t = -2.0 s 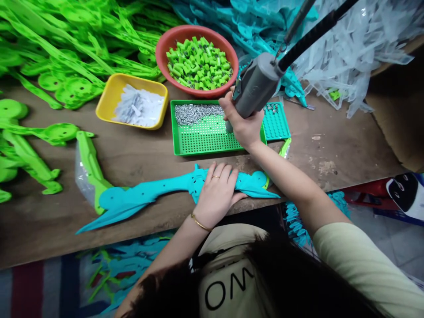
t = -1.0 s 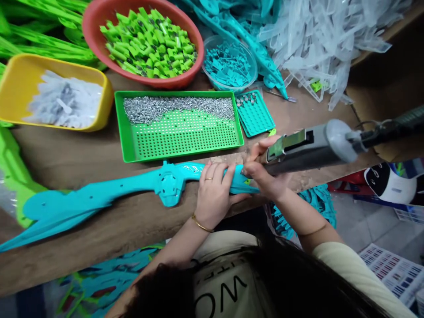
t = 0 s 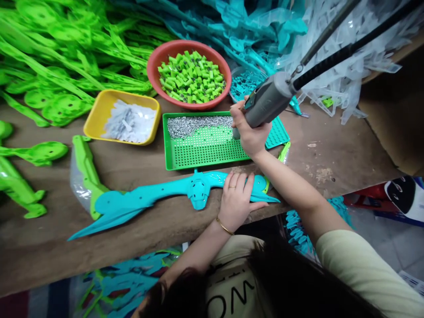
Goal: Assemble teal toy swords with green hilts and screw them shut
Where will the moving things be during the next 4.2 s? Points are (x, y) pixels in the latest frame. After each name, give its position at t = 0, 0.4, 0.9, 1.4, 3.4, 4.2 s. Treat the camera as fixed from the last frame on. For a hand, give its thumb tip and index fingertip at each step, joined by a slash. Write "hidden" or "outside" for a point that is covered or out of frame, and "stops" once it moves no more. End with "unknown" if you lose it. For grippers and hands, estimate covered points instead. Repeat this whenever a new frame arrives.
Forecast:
teal toy sword with green folding ends: (198, 189) (197, 189) (198, 187) (201, 188) (200, 188) (184, 191)
grey electric screwdriver: (267, 101) (263, 100) (347, 122) hidden hidden (273, 87)
left hand: (269, 204)/(253, 175) (268, 204)/(253, 175) (262, 199)/(253, 174) (258, 191)/(256, 173) (262, 192)/(255, 172) (246, 201)/(242, 209)
right hand: (228, 107)/(231, 108) (232, 109)/(236, 107) (284, 142)/(280, 130) unknown

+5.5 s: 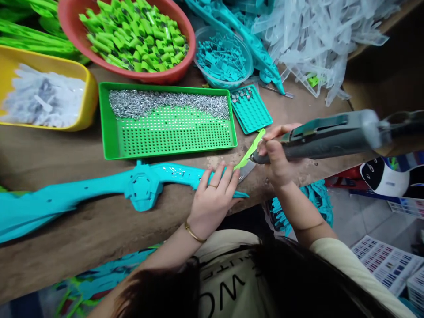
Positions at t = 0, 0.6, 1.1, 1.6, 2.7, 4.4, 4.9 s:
teal toy sword with green folding ends: (142, 186) (142, 188) (142, 187) (142, 185) (150, 200) (159, 205) (193, 197)
grey electric screwdriver: (325, 138) (270, 62) (261, 70) (362, 71) (335, 78) (328, 55) (328, 55)
left hand: (243, 196)/(239, 172) (242, 193)/(239, 171) (241, 194)/(239, 172) (238, 192)/(238, 170) (241, 213)/(243, 192) (265, 193)/(266, 169) unknown
right hand: (269, 144)/(275, 131) (231, 78)/(236, 79) (222, 84)/(220, 91) (301, 80)/(301, 74) (293, 91)/(286, 84) (268, 182)/(269, 167) (349, 189)/(322, 147)

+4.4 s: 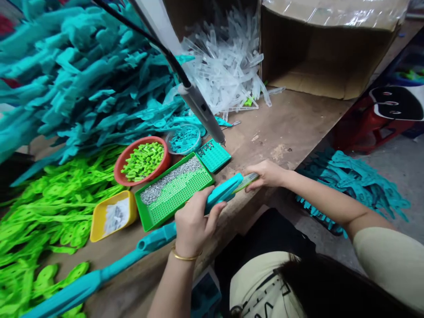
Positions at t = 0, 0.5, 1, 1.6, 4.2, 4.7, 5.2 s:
teal toy sword with green folding ends: (152, 241) (167, 228) (181, 216) (203, 208) (207, 215) (224, 202) (215, 206)
right hand: (244, 192)/(244, 179) (267, 166)/(248, 147) (225, 187)/(222, 180) (186, 232)/(179, 211) (278, 138)/(276, 126) (273, 141)/(271, 132) (215, 210)/(214, 205)

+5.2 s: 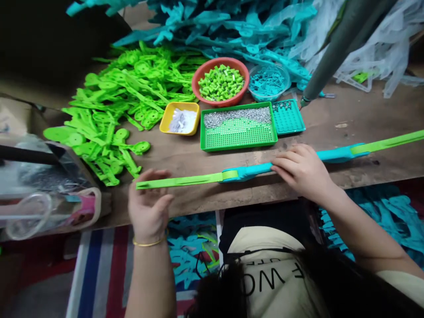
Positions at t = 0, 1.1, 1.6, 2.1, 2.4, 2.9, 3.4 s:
teal toy sword with green folding ends: (282, 163) (298, 157) (252, 174) (117, 229) (131, 221) (143, 202) (159, 193)
left hand: (171, 193)/(149, 170) (193, 184)/(188, 171) (254, 185)/(257, 164) (127, 230)/(91, 223) (130, 225)/(114, 218) (144, 204)/(130, 195) (162, 197)/(145, 187)
right hand: (276, 167)/(275, 162) (304, 157)/(314, 131) (294, 163)/(291, 149) (184, 122)/(188, 121) (177, 125)/(183, 120) (146, 163)/(153, 161) (164, 161)/(171, 162)

